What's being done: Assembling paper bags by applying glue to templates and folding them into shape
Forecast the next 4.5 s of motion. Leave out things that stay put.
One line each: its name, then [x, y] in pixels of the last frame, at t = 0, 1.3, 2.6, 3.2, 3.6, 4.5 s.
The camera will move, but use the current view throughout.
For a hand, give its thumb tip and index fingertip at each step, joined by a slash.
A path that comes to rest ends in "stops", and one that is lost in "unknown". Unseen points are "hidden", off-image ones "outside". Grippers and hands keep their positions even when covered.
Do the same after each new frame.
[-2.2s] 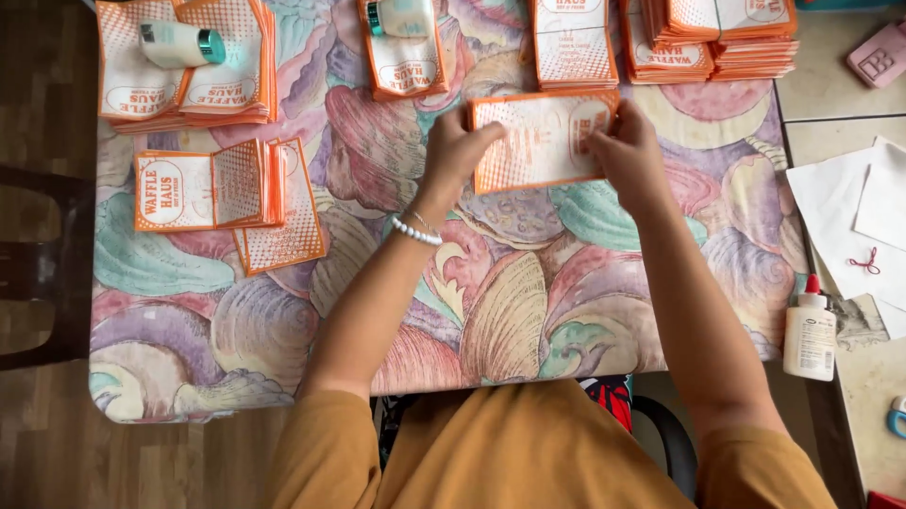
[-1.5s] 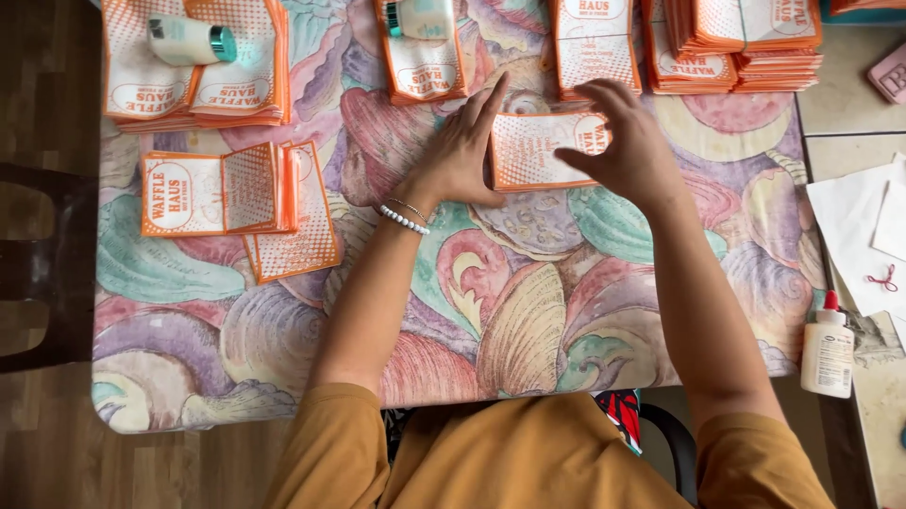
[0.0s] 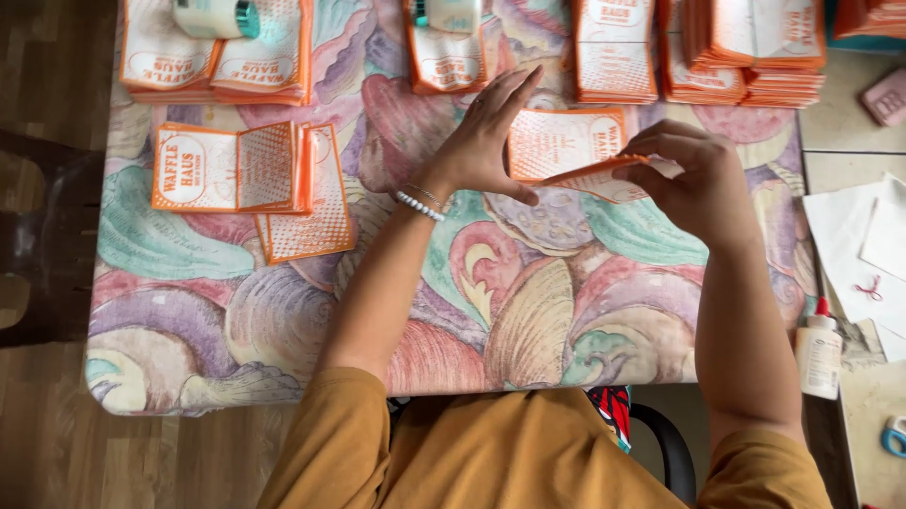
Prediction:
left hand: [544, 208]/[540, 74] [644, 242]/[668, 225] [598, 153]/[603, 146] [539, 97]/[527, 81] [607, 274]/[609, 263] [611, 311]/[614, 315]
right hand: [616, 170]/[628, 156] [720, 240]/[723, 218] [720, 154]/[731, 150] [589, 249]/[586, 237] [606, 263]/[600, 265] [629, 303]/[623, 304]

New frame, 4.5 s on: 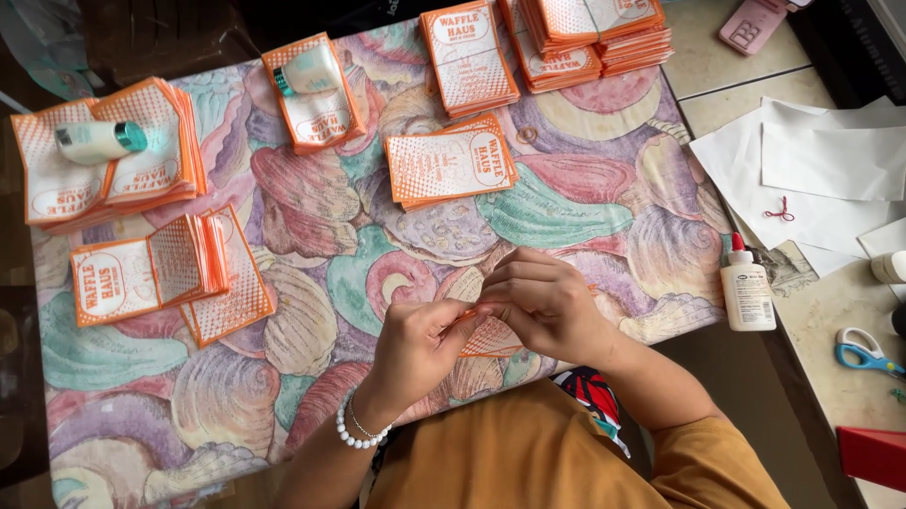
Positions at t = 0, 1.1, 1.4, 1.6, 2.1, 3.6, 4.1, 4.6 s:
orange Waffle Haus bag template: hidden hidden hidden hidden hidden [482, 290] [476, 309] [431, 305]
left hand: [479, 313]/[482, 316] [457, 319]/[463, 327] [450, 317]/[458, 332] [448, 314]/[460, 329] [408, 310]/[409, 293] [428, 207]/[430, 106] [453, 289]/[453, 200] [394, 312]/[376, 302]
right hand: [477, 304]/[475, 306] [454, 321]/[456, 312] [455, 320]/[465, 317] [451, 322]/[460, 319] [505, 287]/[535, 221] [520, 294]/[524, 260] [525, 304]/[516, 272] [415, 306]/[436, 263]

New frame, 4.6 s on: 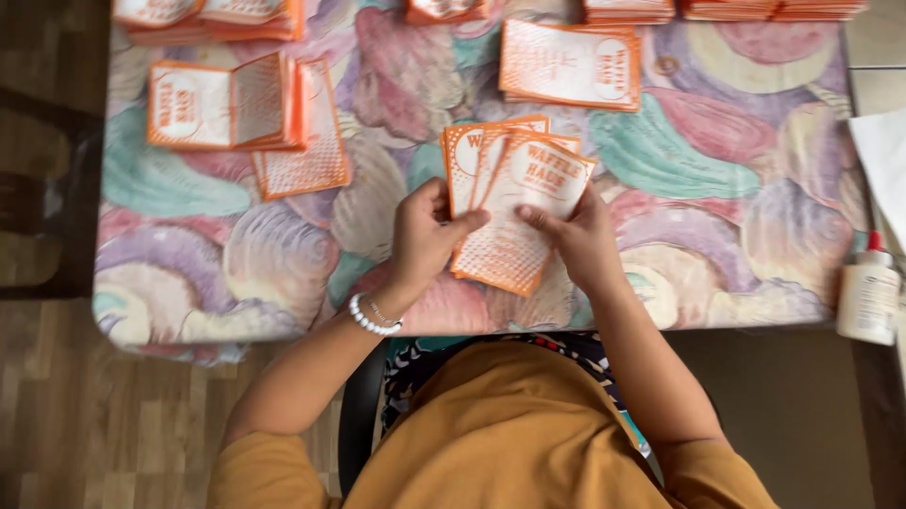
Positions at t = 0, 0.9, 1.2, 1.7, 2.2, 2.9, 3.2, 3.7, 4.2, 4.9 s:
orange Waffle Haus bag template: [462, 170] [436, 192] [449, 191] [444, 201] [433, 177] stops
orange Waffle Haus bag template: [486, 167] [457, 191] [470, 217] [512, 219] [531, 197] [533, 185] [528, 184] [520, 168] stops
orange Waffle Haus bag template: hidden hidden hidden [528, 218] [561, 197] [578, 204] [574, 202] [615, 180] [595, 164] [595, 164]
orange Waffle Haus bag template: hidden hidden hidden hidden hidden [626, 104] [622, 96] [692, 147] [692, 156] [742, 135]
orange Waffle Haus bag template: [527, 215] [512, 211] [517, 219] [572, 202] [613, 190] [636, 196] [631, 191] [715, 193] [709, 193] [781, 172]
left hand: [488, 211]/[468, 197] [457, 208]/[430, 177] [468, 206]/[453, 183] [460, 229]/[449, 173] [480, 251]/[504, 210] [497, 253]/[524, 233] [498, 259]/[519, 230] [592, 241]/[619, 204] [597, 234]/[623, 197] [630, 243]/[656, 210]
right hand: [510, 211]/[541, 173] [517, 188]/[538, 172] [513, 190]/[533, 184] [572, 167]/[581, 151] [620, 149]/[626, 145] [648, 162]/[654, 152] [644, 157]/[644, 148] [735, 165]/[772, 186] [737, 161]/[749, 186] [798, 140]/[846, 156]

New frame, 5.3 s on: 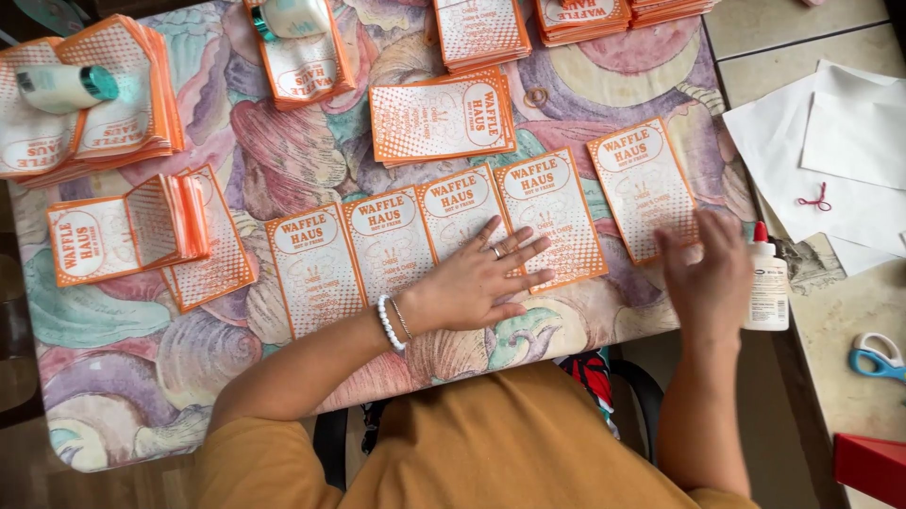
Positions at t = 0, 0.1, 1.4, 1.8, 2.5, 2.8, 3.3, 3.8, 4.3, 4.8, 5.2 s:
orange Waffle Haus bag template: [646, 191] [646, 191] [648, 198] [650, 198] [656, 203] [673, 214] [603, 248] [603, 275] stops
white glue bottle with red tip: [766, 287] [766, 287] [766, 287] [766, 287] [766, 287] [766, 287] [766, 287] [766, 287] [808, 285] [715, 318] [640, 345]
left hand: [527, 311]/[554, 274] [526, 310]/[552, 272] [612, 281]/[626, 233] [614, 279]/[630, 233] [609, 273]/[629, 233] [602, 254]/[628, 227] [528, 346]/[554, 312] [521, 364]/[547, 331] [520, 372]/[547, 343] stops
right hand: [665, 228]/[700, 207] [658, 238]/[690, 224] [665, 245]/[731, 224] [665, 249]/[749, 209] [720, 226]/[779, 217] [670, 264]/[695, 272] [618, 312]/[617, 293] [731, 343]/[737, 285] [795, 313]/[819, 313] [806, 358]/[823, 359] [617, 336]/[654, 328]

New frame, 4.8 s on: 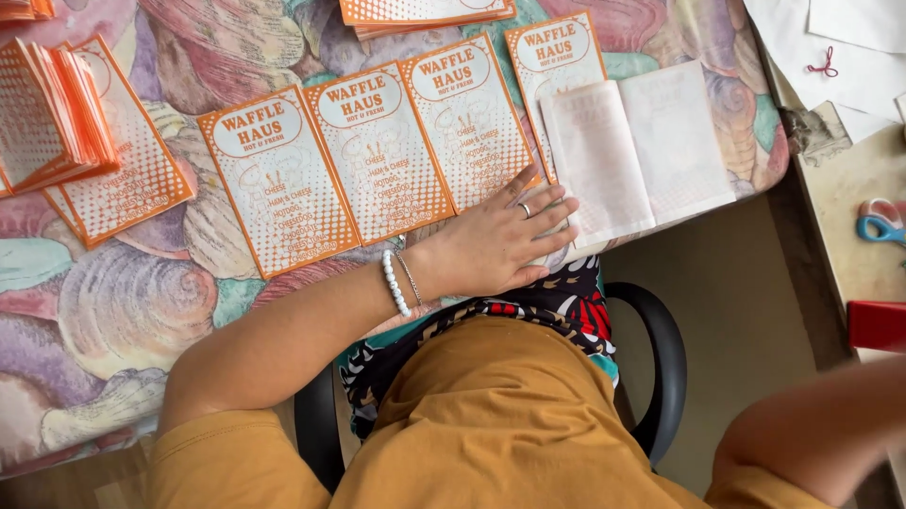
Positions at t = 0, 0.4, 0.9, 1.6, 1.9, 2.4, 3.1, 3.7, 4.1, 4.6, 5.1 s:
orange Waffle Haus bag template: [636, 156] [636, 156] [636, 156] [636, 156] [636, 156] [636, 156] [636, 156] [636, 156] [636, 156] [655, 146] [644, 149]
white glue bottle with red tip: [748, 190] [675, 226] [657, 240] [678, 239] [683, 235] [664, 242] [718, 232] [721, 232] [737, 233] [835, 257] [803, 255]
left hand: [550, 273]/[575, 234] [549, 271]/[571, 237] [551, 271]/[573, 241] [549, 264]/[571, 229] [549, 264]/[572, 229] [548, 267]/[573, 229] [548, 267]/[575, 229] [548, 267]/[574, 228] [553, 266]/[577, 229] [612, 207]/[639, 183] [597, 210]/[633, 178]
right hand: [867, 203]/[880, 204] [660, 212]/[701, 197] [632, 224]/[658, 229] [652, 219]/[690, 232] [662, 217]/[693, 231] [643, 223]/[688, 241] [699, 210]/[719, 221] [715, 208]/[729, 213] [728, 207]/[741, 211] [868, 242]/[826, 232] [831, 239]/[799, 232]

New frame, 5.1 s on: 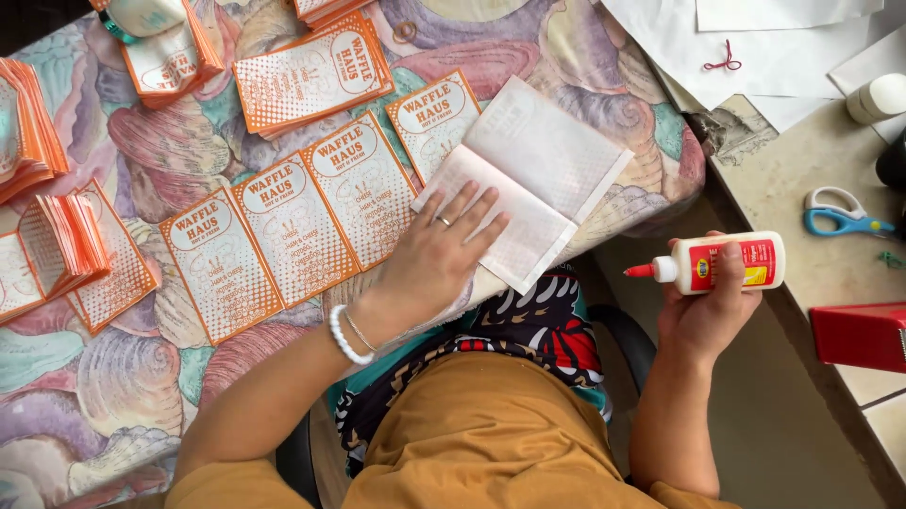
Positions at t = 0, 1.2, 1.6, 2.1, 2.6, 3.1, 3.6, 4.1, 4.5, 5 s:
orange Waffle Haus bag template: [521, 184] [484, 183] [479, 175] stops
white glue bottle with red tip: [719, 264] [574, 269] [538, 255] [537, 261] [540, 262] [567, 255] [608, 227] [649, 205] [666, 200] [714, 199]
left hand: [478, 249]/[507, 214] [468, 266]/[475, 241] [467, 266]/[470, 238] [465, 264]/[468, 240] [469, 269]/[462, 246] [466, 270]/[463, 244] [463, 271]/[464, 239] [463, 268]/[466, 237] [463, 267]/[467, 235] [463, 266]/[469, 226]
right hand: [730, 246]/[711, 240] [531, 263]/[567, 244] [508, 251]/[528, 234] [507, 254]/[529, 239] [519, 246]/[542, 236] [549, 235]/[573, 229] [590, 213]/[624, 209] [628, 188]/[651, 186] [645, 183]/[677, 177] [712, 200]/[718, 194]

